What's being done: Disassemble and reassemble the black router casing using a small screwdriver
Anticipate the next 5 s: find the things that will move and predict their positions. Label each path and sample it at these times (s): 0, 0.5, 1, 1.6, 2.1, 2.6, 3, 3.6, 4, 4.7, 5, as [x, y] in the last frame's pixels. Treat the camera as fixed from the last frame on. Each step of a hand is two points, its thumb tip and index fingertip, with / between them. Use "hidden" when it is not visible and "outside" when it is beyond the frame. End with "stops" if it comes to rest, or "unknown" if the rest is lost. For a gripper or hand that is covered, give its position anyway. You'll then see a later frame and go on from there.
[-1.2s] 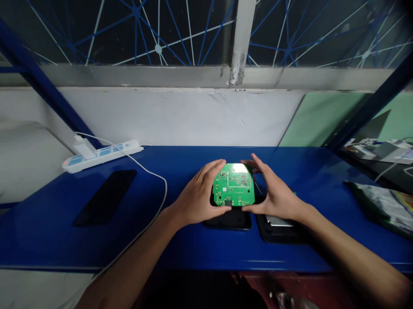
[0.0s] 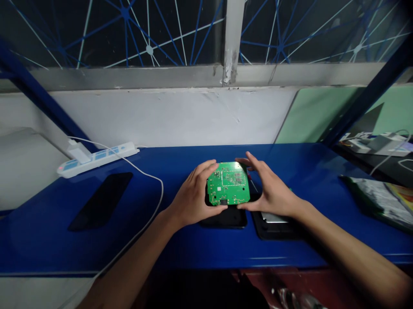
green circuit board: [228, 184] [230, 185] [229, 186] [228, 188] [231, 179] [230, 183] [228, 182] [227, 184] [224, 190] [221, 202] [220, 203]
left hand: [223, 204]/[220, 166] [227, 205]/[226, 166] [231, 206]/[229, 166] [239, 222]/[216, 163] [227, 200]/[213, 158] [226, 202]/[219, 162] [226, 202]/[221, 164] [224, 203]/[223, 167] [216, 218]/[207, 172] [212, 232]/[204, 177] [210, 232]/[205, 178]
right hand: [240, 208]/[248, 152] [238, 208]/[245, 155] [239, 218]/[252, 158] [237, 219]/[240, 157] [242, 201]/[249, 149] [242, 205]/[248, 152] [242, 205]/[247, 152] [249, 194]/[244, 154] [246, 202]/[247, 153] [245, 208]/[237, 162] [244, 209]/[235, 164]

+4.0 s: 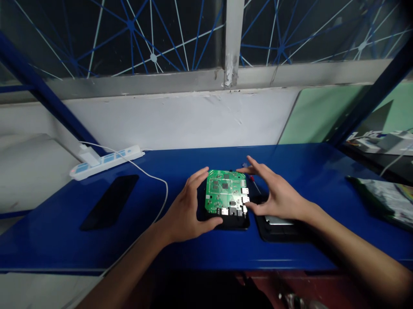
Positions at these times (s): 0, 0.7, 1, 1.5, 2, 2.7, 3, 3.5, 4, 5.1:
green circuit board: [226, 192] [223, 203] [223, 205] [222, 206] [222, 208] [223, 210] [222, 209] [210, 212] [204, 213] [205, 226]
black router casing tray: [230, 222] [225, 227] [225, 228] [225, 228] [225, 229] [225, 229] [225, 229] [211, 231] [205, 233] [206, 233]
black router cover with white label: [281, 227] [281, 227] [281, 227] [281, 227] [281, 227] [281, 227] [281, 227] [281, 227] [270, 221] [207, 197]
left hand: [218, 219]/[209, 175] [215, 234]/[206, 179] [213, 233]/[207, 180] [215, 233]/[209, 185] [215, 234]/[210, 188] [214, 236]/[212, 203] [215, 234]/[213, 203] [200, 238]/[200, 207] [195, 238]/[195, 209] [225, 227]/[217, 170]
right hand: [248, 204]/[248, 155] [247, 210]/[239, 164] [246, 211]/[236, 166] [245, 214]/[235, 167] [244, 215]/[230, 176] [243, 210]/[230, 177] [243, 210]/[229, 177] [243, 206]/[231, 176] [283, 236]/[264, 189] [230, 223]/[223, 160]

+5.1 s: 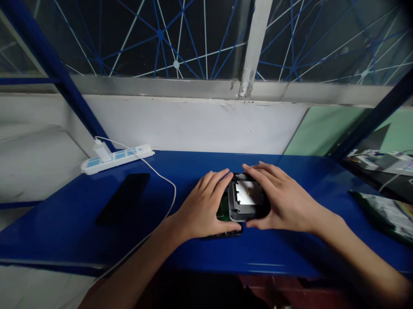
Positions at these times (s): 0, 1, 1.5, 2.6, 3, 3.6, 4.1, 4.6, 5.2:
black router cover with white label: [248, 197] [237, 187] [237, 189] [250, 190] [256, 192] [244, 194] [232, 199] [231, 202] [223, 211]
left hand: [240, 229]/[236, 174] [228, 212]/[231, 167] [224, 212]/[231, 173] [239, 211]/[256, 176] [249, 216]/[258, 170] [241, 227]/[238, 168] [215, 221]/[224, 181] [216, 226]/[220, 185] [211, 238]/[207, 189]
right hand: [248, 226]/[244, 165] [247, 216]/[245, 166] [246, 215]/[250, 164] [245, 218]/[253, 165] [245, 227]/[258, 162] [243, 228]/[252, 165] [242, 225]/[246, 170] [241, 229]/[244, 172] [239, 242]/[231, 177]

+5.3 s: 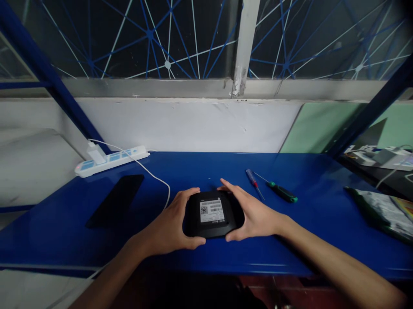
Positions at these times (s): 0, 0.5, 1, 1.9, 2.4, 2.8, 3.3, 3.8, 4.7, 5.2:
black router cover with white label: [212, 212] [211, 213] [211, 213] [215, 227] [215, 227] [222, 222] [222, 222] [222, 218] stops
small screwdriver with clear and red handle: [253, 180] [253, 180] [253, 180] [251, 174] [254, 162] [257, 164] [254, 168] [250, 173] [251, 171] [236, 180]
left hand: [201, 242]/[198, 191] [202, 244]/[195, 193] [203, 235]/[199, 192] [202, 258]/[208, 211] [203, 255]/[208, 209] [217, 249]/[224, 208] [220, 256]/[223, 207] [224, 250]/[217, 201] [224, 247]/[217, 201] [224, 244]/[215, 198]
right hand: [231, 244]/[222, 179] [230, 245]/[220, 182] [228, 242]/[218, 186] [248, 176]/[251, 169] [252, 168]/[255, 156] [254, 166]/[259, 153] [252, 168]/[258, 155] [250, 171]/[255, 158] [251, 170]/[258, 158] [233, 181]/[240, 178]

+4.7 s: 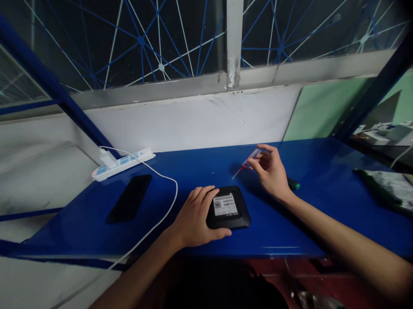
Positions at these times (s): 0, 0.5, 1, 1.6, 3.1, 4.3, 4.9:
small screwdriver with clear and red handle: [249, 160] [236, 171] [238, 166] [242, 173] [244, 175] [243, 186] [242, 170]
left hand: [228, 234]/[220, 192] [229, 231]/[218, 190] [231, 232]/[218, 190] [230, 222]/[218, 190] [231, 236]/[228, 196] [230, 231]/[225, 194] [227, 232]/[216, 192]
right hand: [250, 160]/[257, 148] [234, 173]/[241, 169] [239, 166]/[246, 162] [242, 164]/[242, 163] [244, 164]/[243, 158] [238, 172]/[238, 170] [248, 160]/[250, 157]

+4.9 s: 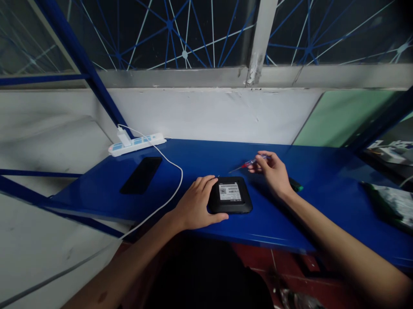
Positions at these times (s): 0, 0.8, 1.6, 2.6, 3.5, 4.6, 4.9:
small screwdriver with clear and red handle: [249, 164] [242, 166] [237, 178] [238, 176] [258, 163] [256, 164] [255, 165]
left hand: [227, 218]/[221, 181] [228, 228]/[220, 181] [227, 221]/[217, 176] stops
right hand: [256, 155]/[259, 153] [247, 161]/[251, 160] [242, 168]/[240, 165] [241, 168]/[241, 165] [262, 156]/[265, 146] [259, 157]/[262, 146] [263, 155]/[259, 146]

